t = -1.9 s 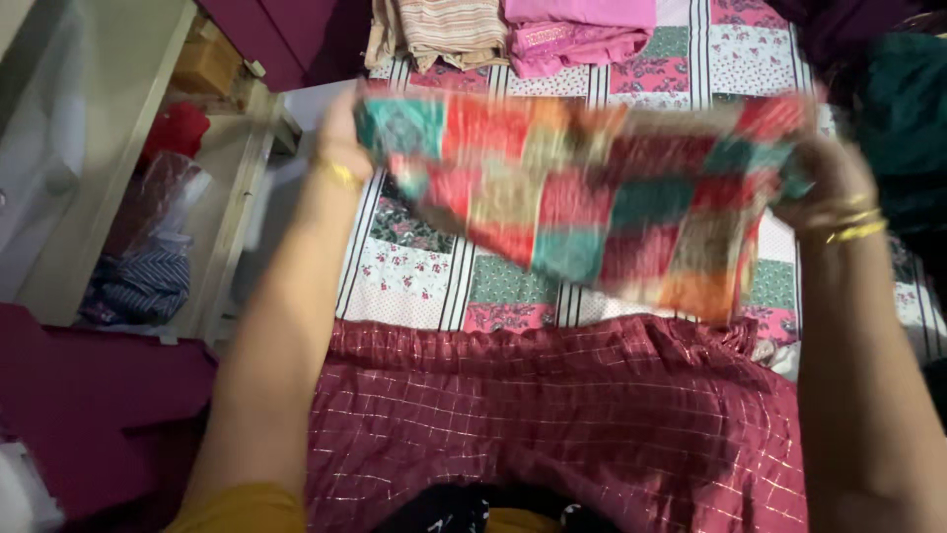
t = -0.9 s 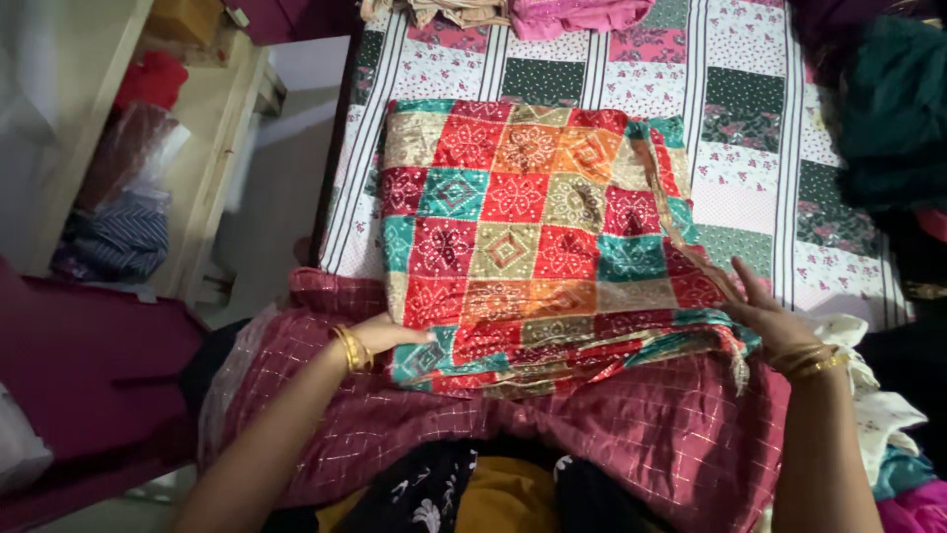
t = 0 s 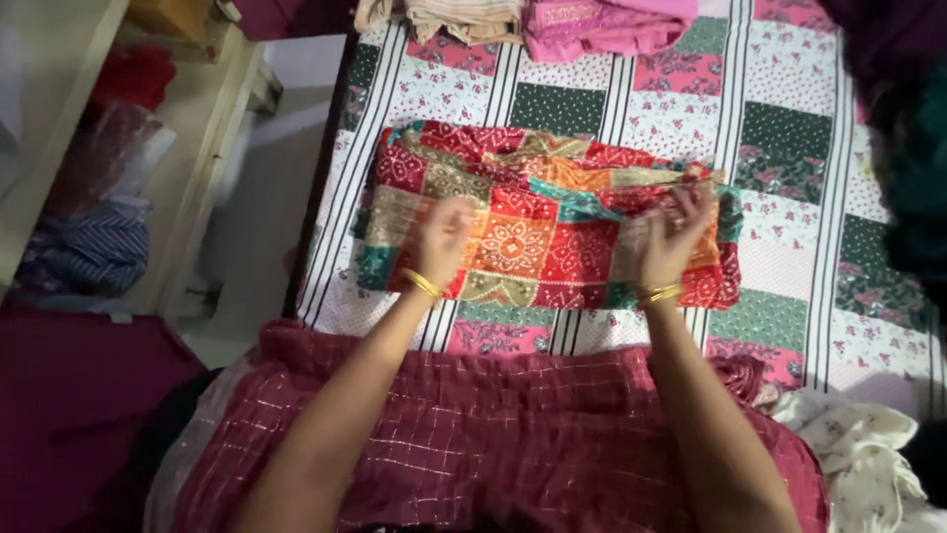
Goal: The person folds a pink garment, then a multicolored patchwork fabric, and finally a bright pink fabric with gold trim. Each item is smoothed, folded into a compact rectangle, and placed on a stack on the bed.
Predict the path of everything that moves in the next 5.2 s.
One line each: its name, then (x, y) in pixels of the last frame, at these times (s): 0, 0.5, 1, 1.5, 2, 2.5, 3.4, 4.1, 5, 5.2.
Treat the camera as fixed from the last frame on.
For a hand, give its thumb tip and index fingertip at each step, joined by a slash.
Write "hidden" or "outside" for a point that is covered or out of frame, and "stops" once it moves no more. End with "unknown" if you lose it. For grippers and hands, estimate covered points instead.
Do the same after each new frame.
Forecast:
multicolored patchwork fabric: (547, 222) (546, 234) (549, 224) (483, 245) (456, 258) (465, 238) (744, 41) (773, 78) stops
left hand: (465, 224)/(463, 204) (449, 205)/(426, 167) (399, 250)/(363, 218) (392, 288)/(388, 275) (398, 280)/(402, 279) (421, 237)/(454, 234) (522, 256)/(512, 210) (501, 273)/(491, 229) outside outside
right hand: (653, 215)/(678, 196) (617, 224)/(634, 186) (692, 250)/(702, 255) (487, 239)/(511, 196) (395, 326)/(400, 267) (539, 256)/(532, 248) (670, 125)/(695, 86) (823, 430)/(881, 418) outside outside

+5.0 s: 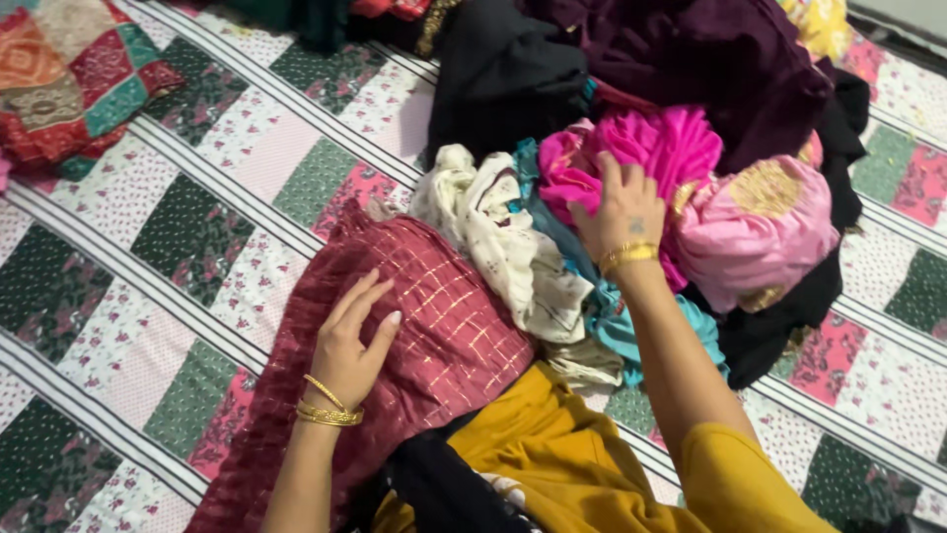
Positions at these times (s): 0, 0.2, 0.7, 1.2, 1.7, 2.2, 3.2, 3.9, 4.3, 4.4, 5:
bright pink fabric with gold trim: (644, 163) (637, 175) (485, 254) (229, 357) (161, 435) (141, 463) (140, 499) (118, 508) (114, 484) (141, 485) (74, 523)
left hand: (393, 318)/(385, 283) (413, 320)/(408, 285) (347, 324)/(351, 358) outside (246, 481)/(177, 434) (121, 525)/(107, 507) outside outside (229, 443)/(159, 416) (171, 468)/(148, 443) (206, 494)/(150, 488)
right hand: (566, 214)/(589, 175) (559, 209)/(572, 205) (233, 448)/(232, 421) (378, 310)/(364, 301) (232, 471)/(212, 460) (242, 345)/(213, 342) (245, 360)/(244, 348) (304, 231)/(268, 235) (190, 381)/(145, 390) (213, 349)/(165, 362) (179, 356)/(204, 352)

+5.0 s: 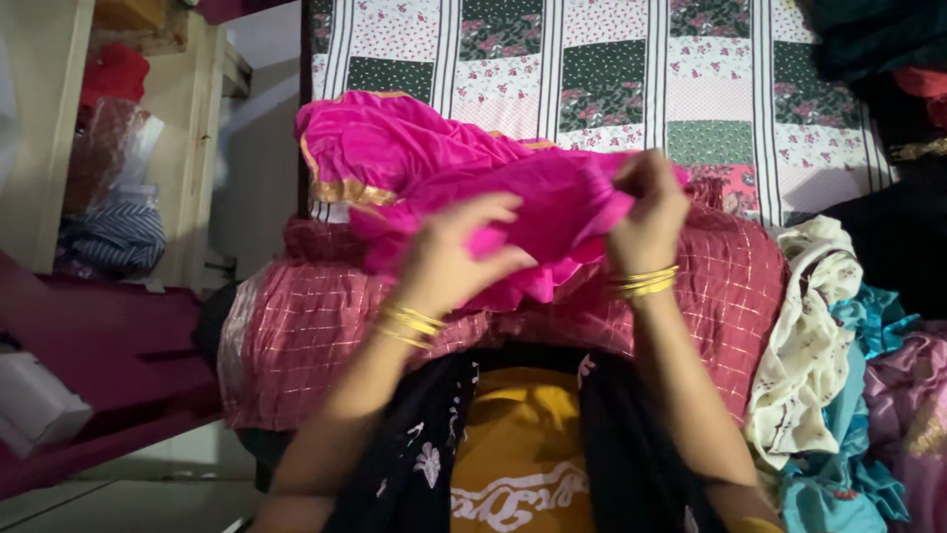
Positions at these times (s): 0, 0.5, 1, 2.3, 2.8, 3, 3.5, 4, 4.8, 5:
bright pink fabric with gold trim: (488, 185) (479, 203) (459, 185) (485, 129) (507, 117) (490, 120) (485, 121) (483, 122) (477, 123) (473, 125)
left hand: (521, 255)/(507, 213) (373, 162)/(389, 159) (532, 249)/(521, 188) outside (531, 193)/(518, 181) (524, 208)/(510, 191) (515, 222)/(511, 201) (521, 229)/(512, 217) (516, 269)/(518, 244) (497, 262)/(498, 248)
right hand: (601, 165)/(617, 181) (670, 185)/(671, 187) (578, 176)/(579, 176) (598, 200)/(593, 192) (567, 202)/(576, 200) (551, 214)/(561, 210) (549, 221)/(552, 197) (558, 216)/(559, 212) (536, 249)/(535, 238) (532, 248)/(536, 227)

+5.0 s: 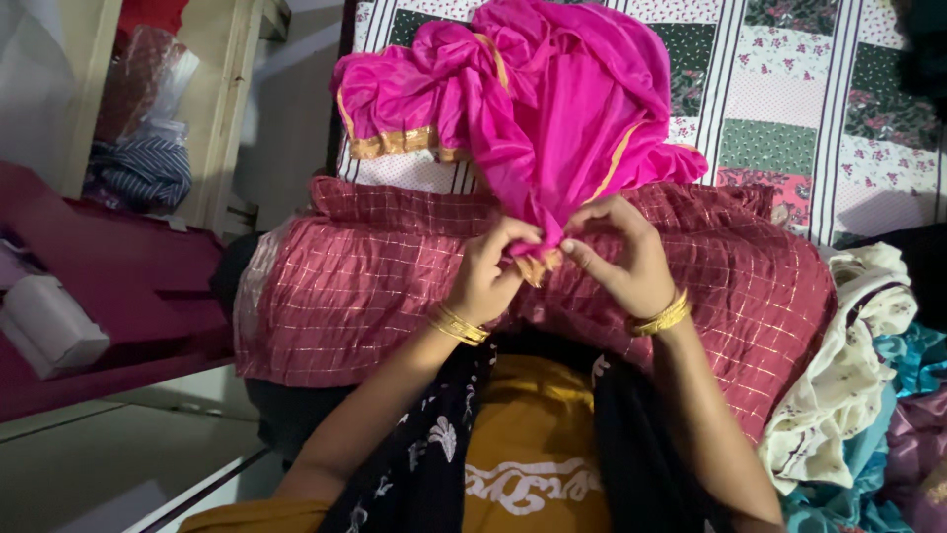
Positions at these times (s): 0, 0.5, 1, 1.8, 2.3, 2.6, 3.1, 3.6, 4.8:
bright pink fabric with gold trim: (533, 107) (529, 114) (512, 123) (501, 161) (501, 165) (510, 159) (508, 149) (481, 167) (509, 161)
left hand: (531, 254)/(535, 240) (457, 229)/(449, 211) (497, 292)/(492, 272) (223, 121)/(210, 117) (363, 168)/(381, 152) (443, 166)/(440, 173) (531, 268)/(533, 259) (422, 288)/(434, 275) (475, 181)/(455, 159)
right hand: (572, 246)/(580, 224) (536, 267)/(529, 243) (530, 264)/(506, 227) (625, 231)/(621, 230) (594, 224)/(599, 197) (600, 253)/(588, 224) (540, 254)/(552, 250) (650, 204)/(656, 198) (602, 184)/(614, 145)

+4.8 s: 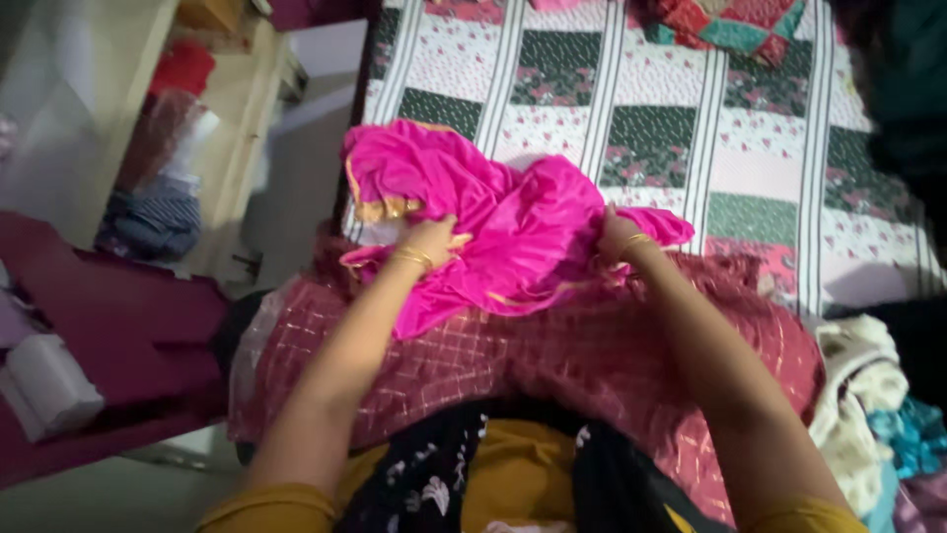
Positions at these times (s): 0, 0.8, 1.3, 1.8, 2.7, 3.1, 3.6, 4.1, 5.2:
bright pink fabric with gold trim: (503, 230) (459, 178) (497, 195) (475, 198) (455, 189) (392, 203) (394, 215) (424, 246) (260, 331)
left hand: (470, 249)/(452, 228) (471, 444)/(483, 423) (520, 520)/(535, 494) (570, 240)/(587, 226) (353, 141)/(346, 130) (185, 204)/(161, 193) (199, 340)/(177, 325) (335, 349)/(331, 339) outside/(201, 515)
right hand: (592, 250)/(603, 215) (777, 157)/(780, 152) (801, 148)/(781, 146) (614, 223)/(595, 222) (595, 241)/(602, 207) (578, 186)/(568, 182) (555, 159)/(557, 156) (566, 271)/(577, 268) (213, 210)/(181, 228)

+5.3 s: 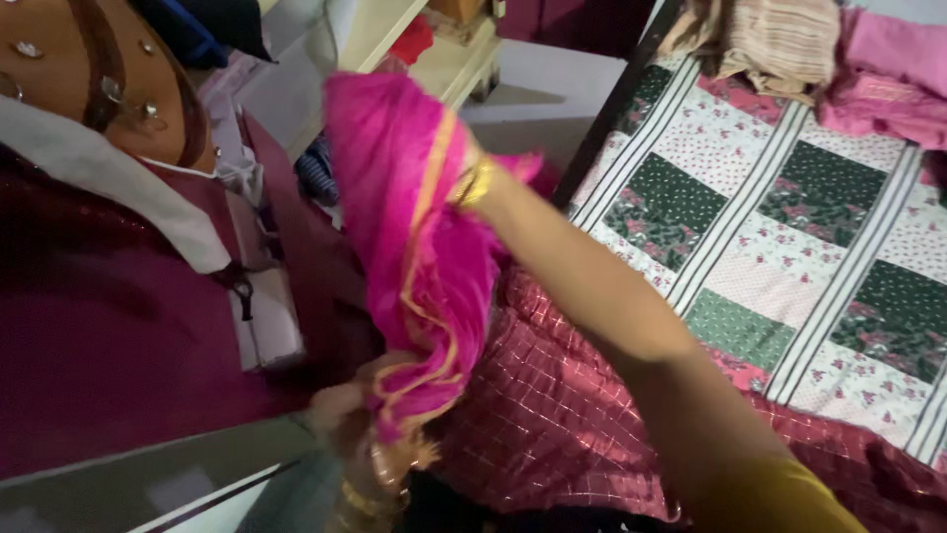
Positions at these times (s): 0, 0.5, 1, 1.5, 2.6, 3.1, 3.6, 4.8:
bright pink fabric with gold trim: (422, 237) (609, 264) (756, 253) (846, 331) (755, 197) (729, 201) (893, 266) (738, 260)
left hand: (420, 403)/(384, 369) (557, 448)/(547, 440) (813, 527)/(810, 516) outside (651, 230)/(635, 215) (667, 318)/(667, 310) (600, 191)/(615, 174) (559, 287)/(584, 284)
right hand: (406, 100)/(390, 100) (787, 73)/(780, 64) outside outside (840, 130)/(883, 99) (876, 269)/(875, 271) outside (914, 402)/(896, 398)

